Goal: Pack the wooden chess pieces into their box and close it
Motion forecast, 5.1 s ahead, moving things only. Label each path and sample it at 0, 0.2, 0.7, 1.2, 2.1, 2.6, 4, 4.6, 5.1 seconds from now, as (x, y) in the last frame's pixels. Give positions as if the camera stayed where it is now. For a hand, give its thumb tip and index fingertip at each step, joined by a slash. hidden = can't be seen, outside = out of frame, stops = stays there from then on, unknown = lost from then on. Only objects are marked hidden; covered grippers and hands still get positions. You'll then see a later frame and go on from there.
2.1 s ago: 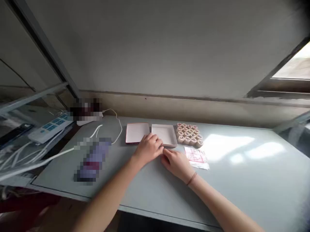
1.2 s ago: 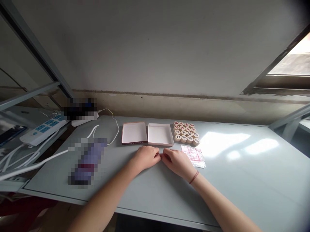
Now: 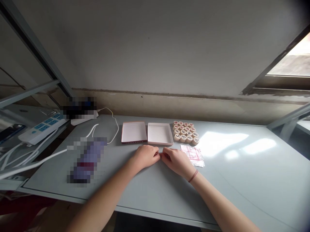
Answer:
white box base: (160, 133) (160, 133) (160, 133) (160, 133) (160, 133) (160, 133) (160, 148) (161, 151) (164, 152)
folded chessboard sheet with red lines: (193, 155) (193, 155) (193, 155) (193, 155) (193, 155) (193, 155) (162, 152) stops
left hand: (156, 155)/(154, 159) (156, 155)/(154, 159) (156, 155)/(154, 159) (156, 155)/(154, 159) (156, 155)/(155, 159) (157, 154)/(154, 160) (154, 163)/(161, 168) (148, 142)/(151, 139) (150, 140)/(152, 138)
right hand: (165, 155)/(168, 160) (165, 154)/(167, 160) (165, 155)/(168, 160) (165, 155)/(167, 160) (165, 155)/(168, 160) (179, 156)/(179, 155) (163, 153)/(160, 154) (164, 154)/(161, 155) (165, 156)/(160, 154)

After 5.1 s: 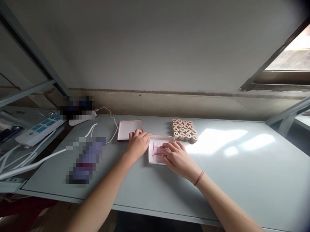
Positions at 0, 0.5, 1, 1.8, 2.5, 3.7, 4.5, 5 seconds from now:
white box base: (162, 150) (167, 158) stops
folded chessboard sheet with red lines: (161, 151) (165, 157) stops
round wooden chess piece: (175, 121) hidden hidden (159, 144) (156, 145) (157, 145) hidden hidden
left hand: (149, 138)/(151, 137) (144, 136)/(144, 129) (147, 134)/(145, 125) (151, 143)/(158, 140) (157, 149)/(162, 141) (158, 147)/(162, 141) (154, 145)/(160, 143) (154, 145)/(159, 143)
right hand: (164, 154)/(159, 153) (173, 127)/(171, 124) (173, 124)/(172, 123) (162, 146)/(159, 144) (164, 145)/(161, 142) (162, 145)/(157, 145) (177, 123)/(177, 122) (173, 117)/(174, 113)

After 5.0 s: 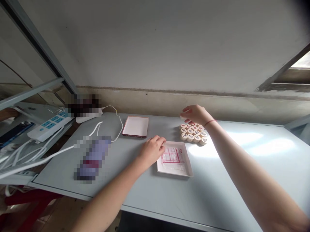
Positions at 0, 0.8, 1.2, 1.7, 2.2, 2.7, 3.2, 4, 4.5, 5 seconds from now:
round wooden chess piece: (184, 117) (174, 142) (173, 143) (170, 147) (167, 147) hidden hidden hidden hidden hidden
round wooden chess piece: (186, 119) (178, 144) (181, 142) (179, 144) (176, 146) (174, 148) (170, 146) (168, 145) stops
left hand: (161, 145)/(165, 144) (174, 148)/(175, 141) (171, 146)/(175, 140) (173, 149)/(171, 149) (169, 151)/(171, 141) (162, 147)/(171, 142) (161, 146)/(170, 141) (167, 149)/(171, 145) stops
right hand: (181, 117)/(182, 113) (174, 144)/(174, 140) (179, 140)/(176, 138) (176, 142)/(175, 140) (174, 148)/(172, 147) (174, 147)/(170, 148) (172, 147)/(170, 146) (172, 147)/(170, 147) (193, 132)/(191, 131) (189, 123)/(191, 122)

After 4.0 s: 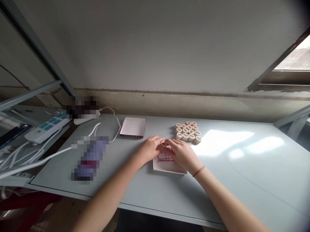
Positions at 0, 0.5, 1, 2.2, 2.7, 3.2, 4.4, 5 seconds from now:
round wooden chess piece: (188, 123) (187, 122) (186, 122) (169, 135) (160, 136) (165, 143) hidden hidden
round wooden chess piece: hidden hidden hidden (172, 136) (179, 136) (175, 139) (167, 143) (165, 141)
left hand: (163, 148)/(167, 144) (162, 147)/(166, 142) (161, 146)/(166, 142) (171, 140)/(175, 133) (161, 139)/(163, 137) (164, 146)/(164, 144) (160, 147)/(164, 139) (159, 144)/(161, 141)
right hand: (167, 146)/(166, 146) (186, 131)/(185, 130) (184, 123)/(186, 122) (170, 136)/(168, 134) (180, 133)/(178, 134) (173, 142)/(171, 138) (170, 146)/(164, 144) (167, 145)/(166, 145)

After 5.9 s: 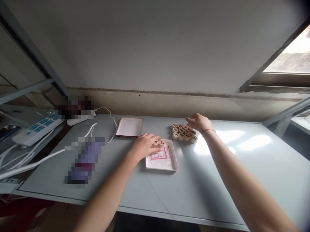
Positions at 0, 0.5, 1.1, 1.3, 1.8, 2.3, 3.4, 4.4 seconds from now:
white box base: (161, 155) (161, 155) (161, 155) (161, 155) (161, 155) (163, 155) (161, 149) (161, 149)
round wooden chess piece: (190, 122) (193, 118) (168, 142) (161, 139) (168, 146) hidden hidden hidden
round wooden chess piece: hidden hidden (171, 142) (174, 140) (177, 139) (169, 144) (168, 136) (168, 136)
round wooden chess piece: (175, 126) (175, 126) (175, 126) (175, 126) (175, 126) (175, 126) (172, 124) (150, 142)
left hand: (160, 150)/(160, 139) (163, 144)/(162, 131) (168, 146)/(172, 142) (163, 141)/(166, 137) (170, 148)/(170, 149) (155, 141)/(149, 146) (146, 147)/(144, 155) (152, 144)/(152, 144)
right hand: (187, 119)/(191, 121) (191, 117)/(191, 121) (168, 141)/(168, 139) (173, 139)/(173, 138) (175, 140)/(176, 137) (171, 146)/(169, 147) (173, 123)/(172, 124) (167, 137)/(167, 137)

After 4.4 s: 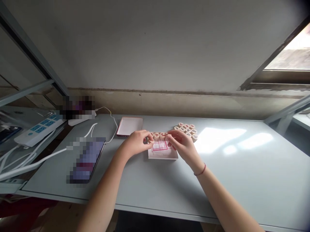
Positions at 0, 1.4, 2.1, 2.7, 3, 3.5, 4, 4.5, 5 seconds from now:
round wooden chess piece: (168, 138) (154, 140) (152, 140) (152, 140) (152, 140) (152, 140) (152, 140) (152, 140) hidden
round wooden chess piece: (181, 124) (181, 124) (181, 122) (165, 132) (166, 139) (156, 135) (158, 142) hidden hidden
round wooden chess piece: hidden hidden hidden (168, 134) (169, 140) (171, 139) (170, 140) (160, 141) (158, 139)
left hand: (152, 143)/(153, 143) (144, 145)/(144, 148) (147, 139)/(148, 143) (162, 138)/(163, 127) (168, 144)/(171, 138) (156, 136)/(160, 134) (159, 146)/(159, 147) (156, 142)/(156, 139) (152, 142)/(159, 135)
right hand: (167, 136)/(168, 136) (155, 144)/(154, 144) (178, 126)/(180, 125) (164, 130)/(164, 127) (168, 139)/(165, 136) (172, 138)/(171, 138) (169, 142)/(170, 138) (161, 145)/(158, 144) (160, 144)/(158, 143)

